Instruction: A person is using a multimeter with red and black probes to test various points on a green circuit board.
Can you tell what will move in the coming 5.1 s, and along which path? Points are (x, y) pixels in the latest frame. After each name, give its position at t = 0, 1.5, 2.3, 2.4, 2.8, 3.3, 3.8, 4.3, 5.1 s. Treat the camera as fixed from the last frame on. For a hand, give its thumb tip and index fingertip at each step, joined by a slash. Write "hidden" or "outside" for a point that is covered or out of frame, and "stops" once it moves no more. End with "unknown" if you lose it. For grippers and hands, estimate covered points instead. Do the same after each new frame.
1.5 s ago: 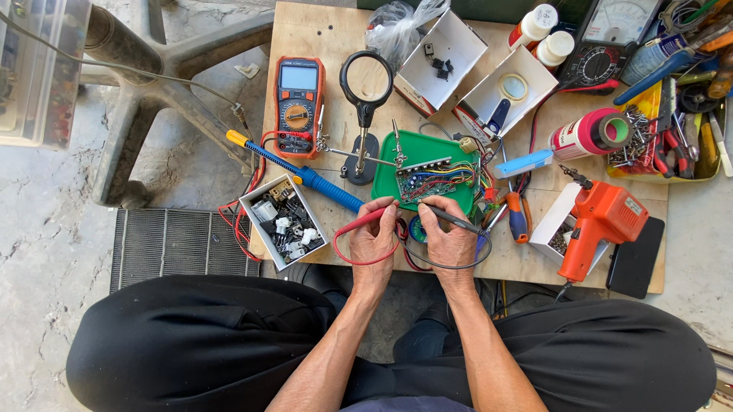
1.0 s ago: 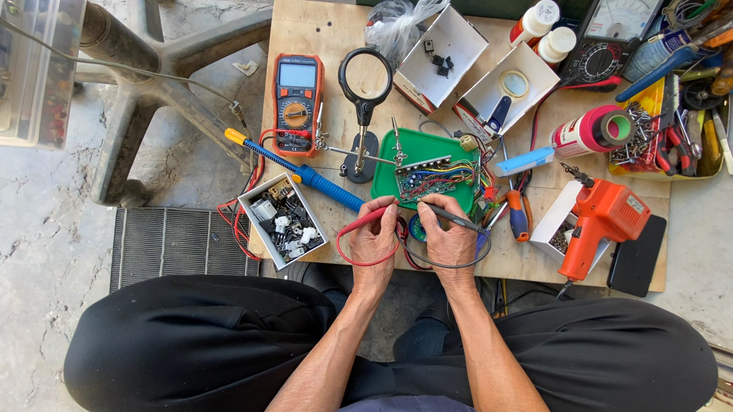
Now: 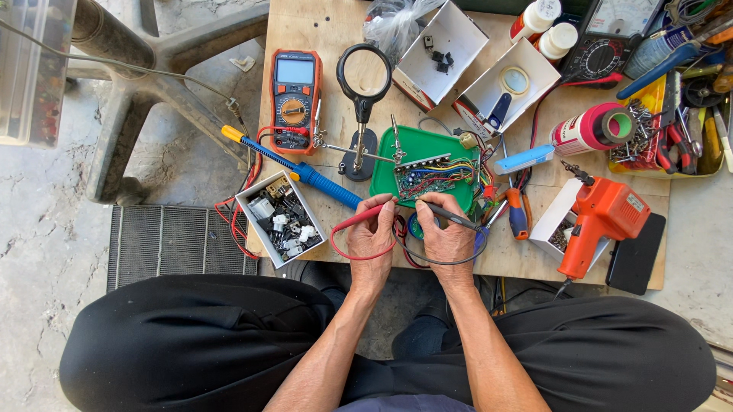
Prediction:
black multimeter probe: (450, 215) (448, 215) (449, 216) (450, 216) (449, 215) (442, 218) (479, 224) (485, 210) (484, 212)
right hand: (418, 208)/(421, 203) (420, 209)/(419, 206) (421, 209)/(420, 207) (421, 209)/(419, 207) (421, 208)/(419, 207) (418, 210)/(417, 206) (451, 211)/(455, 206) (459, 197)/(465, 188) (454, 198)/(455, 191)

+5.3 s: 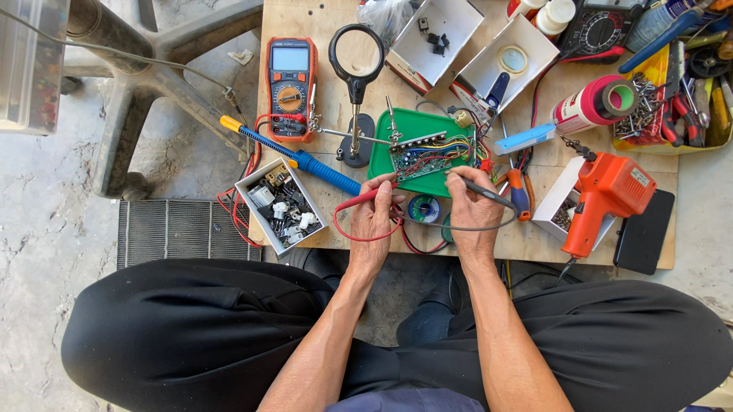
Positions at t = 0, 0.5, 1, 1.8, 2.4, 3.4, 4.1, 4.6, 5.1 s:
red multimeter probe: (363, 198) (389, 208) (393, 197) (403, 190) (398, 189) stops
left hand: (387, 188)/(395, 178) (413, 197)/(414, 181) (415, 194)/(413, 178) (423, 185)/(424, 171) stops
right hand: (451, 181)/(452, 175) (465, 180)/(472, 176) (448, 187)/(451, 183) (456, 180)/(457, 176) (451, 182)/(454, 177) stops

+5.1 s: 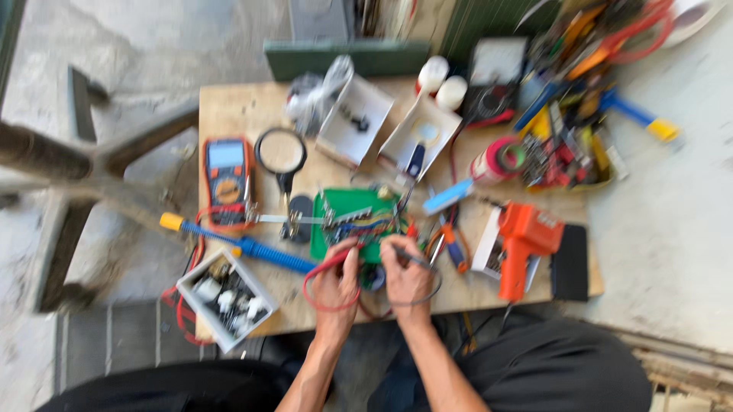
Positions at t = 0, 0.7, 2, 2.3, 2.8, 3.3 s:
red multimeter probe: (333, 260) (337, 259) (380, 298) (378, 317) (410, 280) (414, 262)
black multimeter probe: (412, 256) (415, 254) (410, 307) (410, 325) (319, 306) (322, 272)
left hand: (352, 256)/(358, 247) (354, 253)/(356, 242) (381, 324)/(377, 309) (372, 322)/(380, 281) (330, 288)/(331, 285) (350, 261)/(349, 249)
right hand: (387, 250)/(384, 248) (385, 248)/(386, 246) (378, 306)/(374, 287) (375, 328)/(360, 319) (435, 278)/(412, 259) (391, 246)/(396, 254)

